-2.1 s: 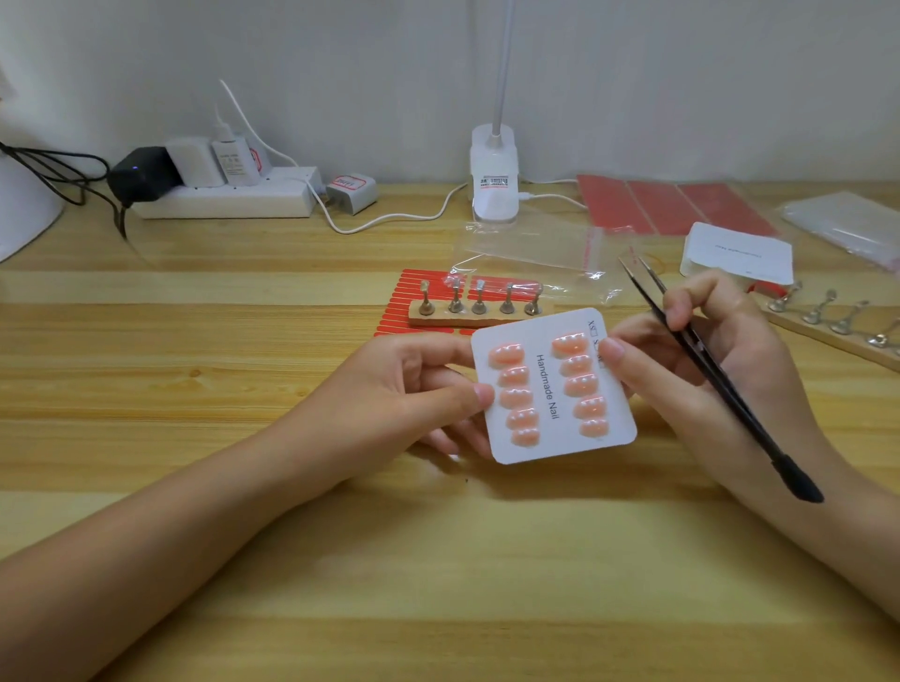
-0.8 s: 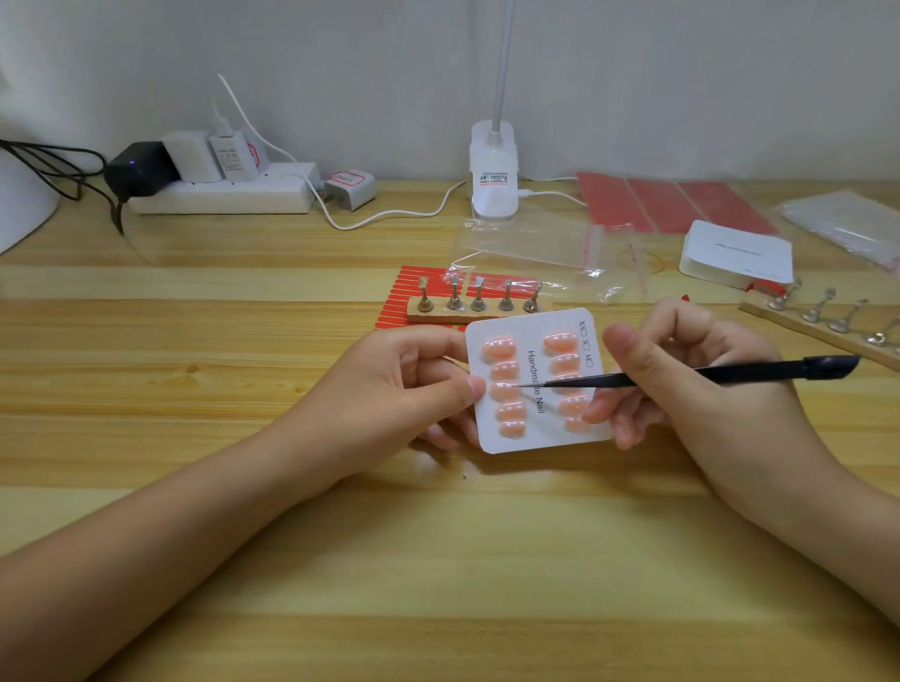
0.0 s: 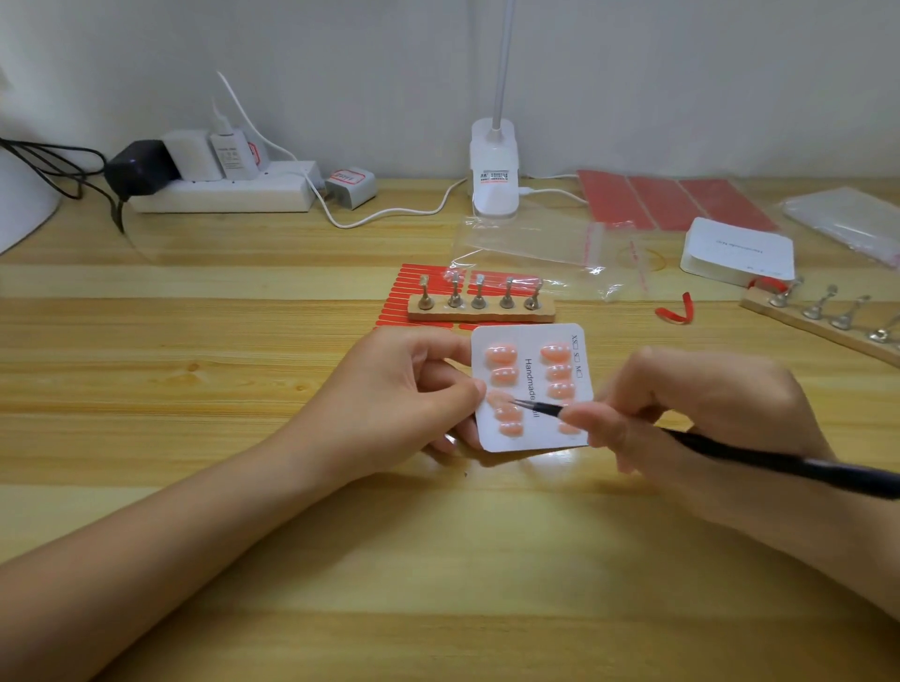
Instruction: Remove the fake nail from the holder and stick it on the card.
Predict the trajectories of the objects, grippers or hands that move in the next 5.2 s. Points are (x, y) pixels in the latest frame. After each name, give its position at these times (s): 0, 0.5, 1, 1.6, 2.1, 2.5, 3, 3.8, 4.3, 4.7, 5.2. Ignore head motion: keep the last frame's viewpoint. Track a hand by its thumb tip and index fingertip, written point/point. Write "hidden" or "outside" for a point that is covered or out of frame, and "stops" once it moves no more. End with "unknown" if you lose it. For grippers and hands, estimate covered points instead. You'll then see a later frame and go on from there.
white card with pink fake nails: (533, 387) (544, 388) (542, 392) (544, 393) (542, 392) (540, 378) (541, 376) (525, 373) (521, 376) (523, 371) (543, 350)
black tweezers: (710, 446) (674, 365) (676, 360) (662, 354) (675, 366) (685, 368) (692, 364) (691, 385) (688, 388) (690, 380) (714, 365)
left hand: (478, 387)/(522, 371) (486, 388)/(524, 373) (481, 389)/(526, 376) (485, 390)/(524, 372) (482, 391)/(521, 374) (484, 383)/(518, 362) (488, 381)/(519, 362) (518, 379)/(515, 355) (506, 388)/(523, 346) (509, 377)/(520, 341) (495, 386)/(516, 390)
right hand: (557, 398)/(597, 426) (616, 324)/(641, 363) (620, 318)/(650, 360) (604, 320)/(631, 355) (610, 330)/(645, 360) (624, 329)/(643, 361) (615, 304)/(654, 359) (565, 358)/(610, 341) (569, 358)/(604, 337) (571, 357)/(609, 332) (605, 326)/(639, 305)

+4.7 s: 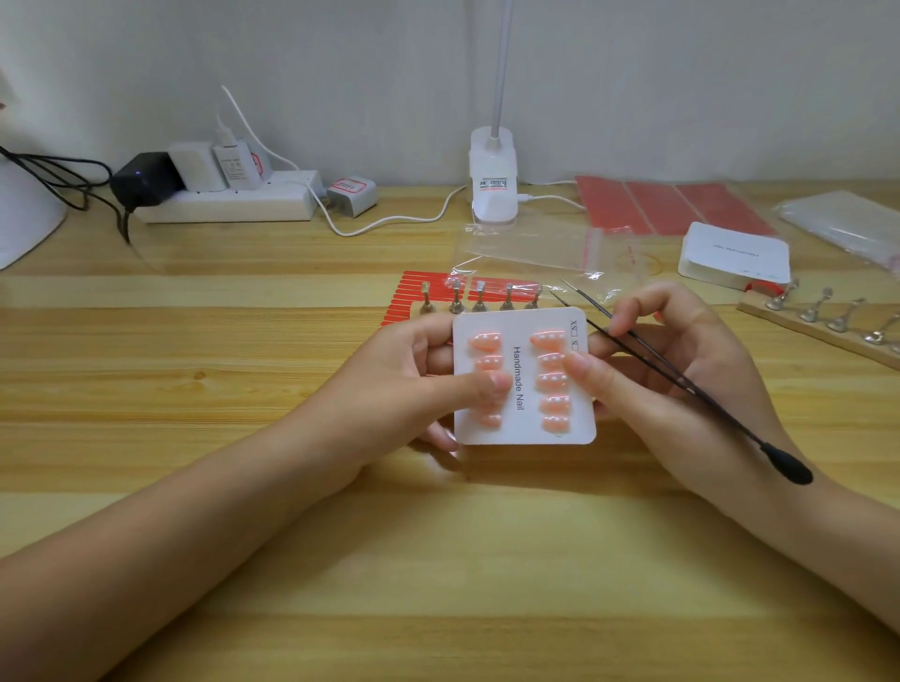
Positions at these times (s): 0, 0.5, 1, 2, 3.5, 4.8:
white card with pink fake nails: (523, 377) (543, 356) (533, 352) stops
black tweezers: (686, 384) (709, 369) (728, 376) (692, 371) (676, 371) (678, 374)
left hand: (509, 382)/(520, 347) (497, 391)/(516, 395) (490, 384)/(497, 390) stops
right hand: (570, 363)/(607, 337) (603, 332)/(635, 312) (665, 306)/(584, 348) (627, 321)/(596, 372) (623, 323)/(596, 374) (623, 321)/(602, 384)

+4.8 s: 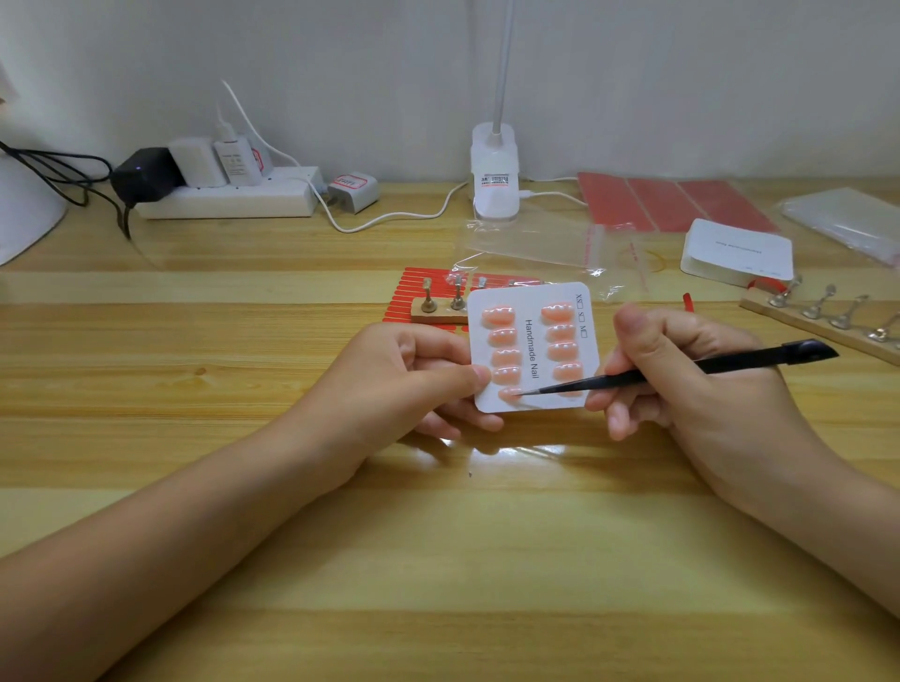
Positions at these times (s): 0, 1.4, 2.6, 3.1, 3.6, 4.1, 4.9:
black tweezers: (682, 370) (712, 376) (719, 376) (722, 371) (738, 356) (757, 335) (697, 366)
left hand: (489, 381)/(496, 385) (512, 388)/(509, 364) (520, 397)/(518, 367) (518, 392)/(531, 366) (496, 364)/(512, 364) (493, 365)/(503, 369) (492, 368)/(506, 374)
right hand: (627, 317)/(605, 380) (582, 346)/(630, 340) (591, 349)/(638, 342) (594, 344)/(640, 337) (675, 270)/(645, 318) (725, 255)/(657, 308) (621, 321)/(618, 343)

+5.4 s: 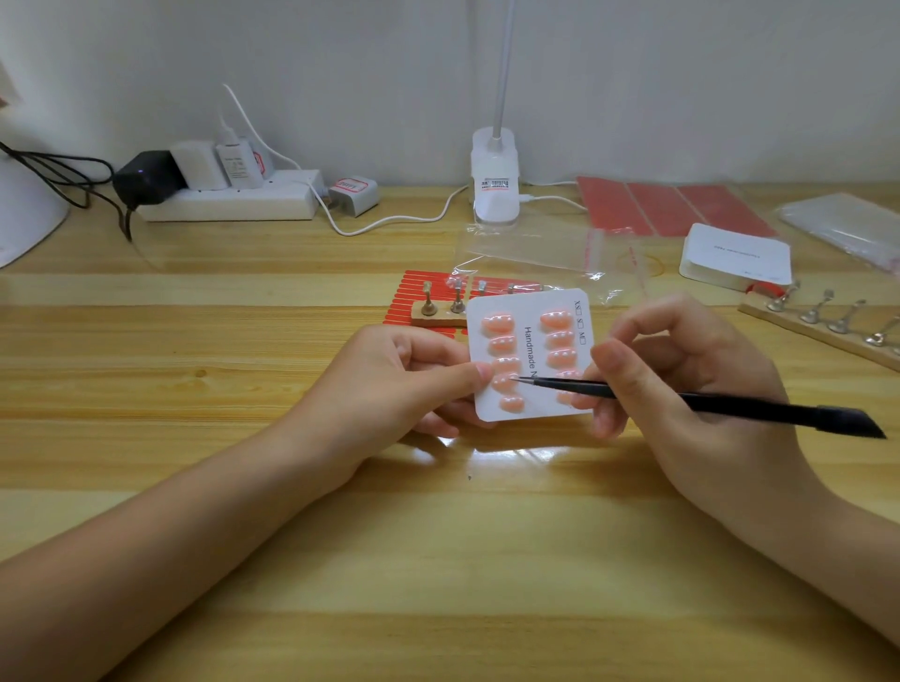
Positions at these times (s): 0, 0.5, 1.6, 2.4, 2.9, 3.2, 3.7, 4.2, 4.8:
white card with pink fake nails: (533, 354) (525, 348) (534, 348) (530, 347) (530, 349) (529, 350) (522, 327) (523, 331) (527, 333)
black tweezers: (706, 402) (718, 411) (689, 369) (681, 366) (702, 393) (706, 437) (732, 380) (693, 435) (760, 350)
left hand: (495, 375)/(500, 391) (488, 372)/(496, 383) (492, 370)/(506, 379) (488, 370)/(504, 379) (489, 370)/(503, 379) (486, 373)/(495, 380) (485, 354)/(496, 364) stops
right hand: (579, 345)/(607, 353) (604, 333)/(615, 359) (617, 323)/(608, 327) (621, 318)/(616, 328) (608, 331)/(611, 345) (596, 365)/(612, 373) (740, 294)/(658, 350) (606, 350)/(571, 393) (744, 250)/(655, 323)

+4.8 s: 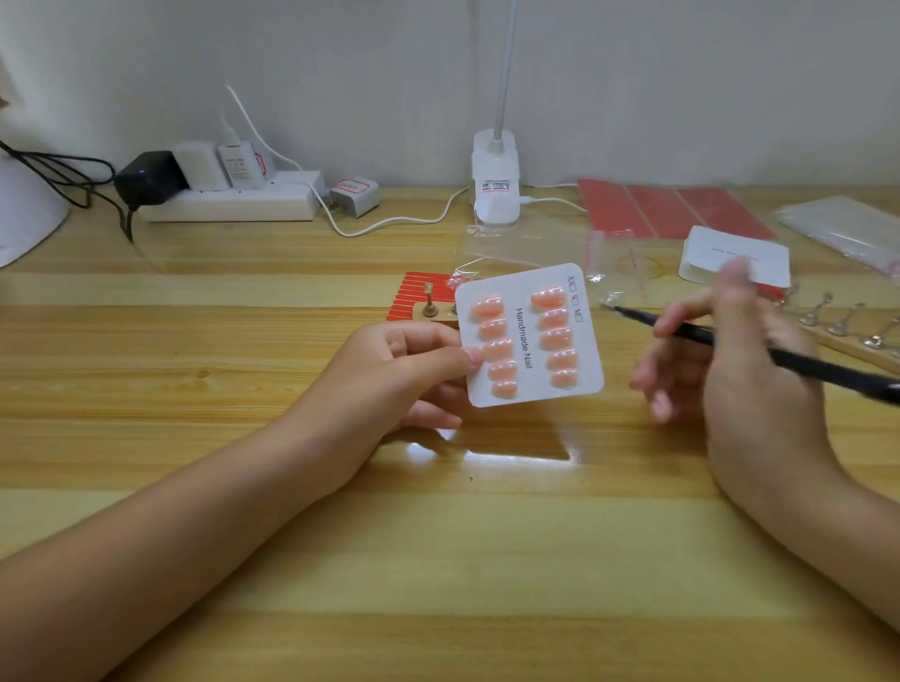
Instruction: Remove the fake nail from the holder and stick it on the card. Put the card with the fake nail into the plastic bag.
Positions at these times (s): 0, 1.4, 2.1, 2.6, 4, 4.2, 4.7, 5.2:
white card with pink fake nails: (529, 335) (536, 410) (511, 415) (550, 423) stops
black tweezers: (759, 353) (688, 380) (683, 386) (693, 378) (718, 394) (722, 394) (730, 397) (730, 397)
left hand: (485, 359)/(495, 372) (520, 360)/(525, 380) (516, 381)/(508, 385) (479, 350)/(497, 324) (541, 481)/(546, 334) (548, 484)/(552, 336) (457, 309)/(488, 256) (475, 253)/(497, 228)
right hand: (744, 253)/(655, 325) (574, 362)/(594, 348) (572, 388)/(591, 349) (578, 353)/(601, 341) (685, 341)/(665, 354) (691, 334)/(666, 350) (677, 245)/(636, 225) (569, 253)/(565, 232)

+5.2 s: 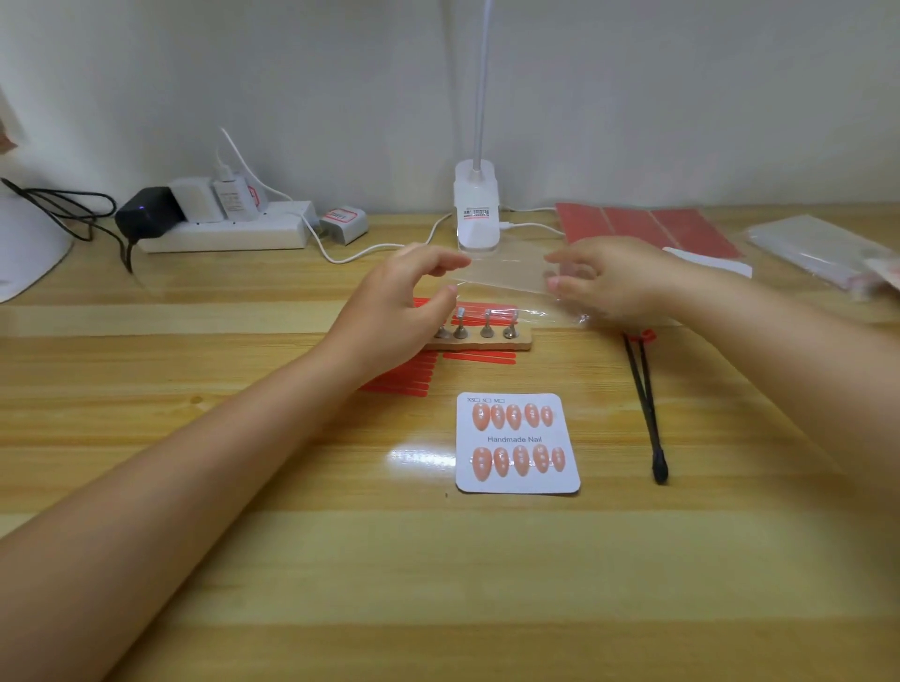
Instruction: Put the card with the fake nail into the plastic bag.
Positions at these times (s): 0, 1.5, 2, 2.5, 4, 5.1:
clear plastic bag: (509, 271) (516, 293) (517, 369) (532, 322) (512, 417) (479, 340)
left hand: (452, 280)/(472, 256) (472, 276)/(486, 266) (486, 332)/(487, 335) (485, 304)/(438, 246) (499, 359)/(540, 337) (451, 330)/(487, 278)
right hand: (544, 276)/(541, 256) (566, 278)/(566, 250) (539, 355)/(513, 344) (559, 330)/(561, 368) (529, 390)/(522, 397) (539, 356)/(524, 369)

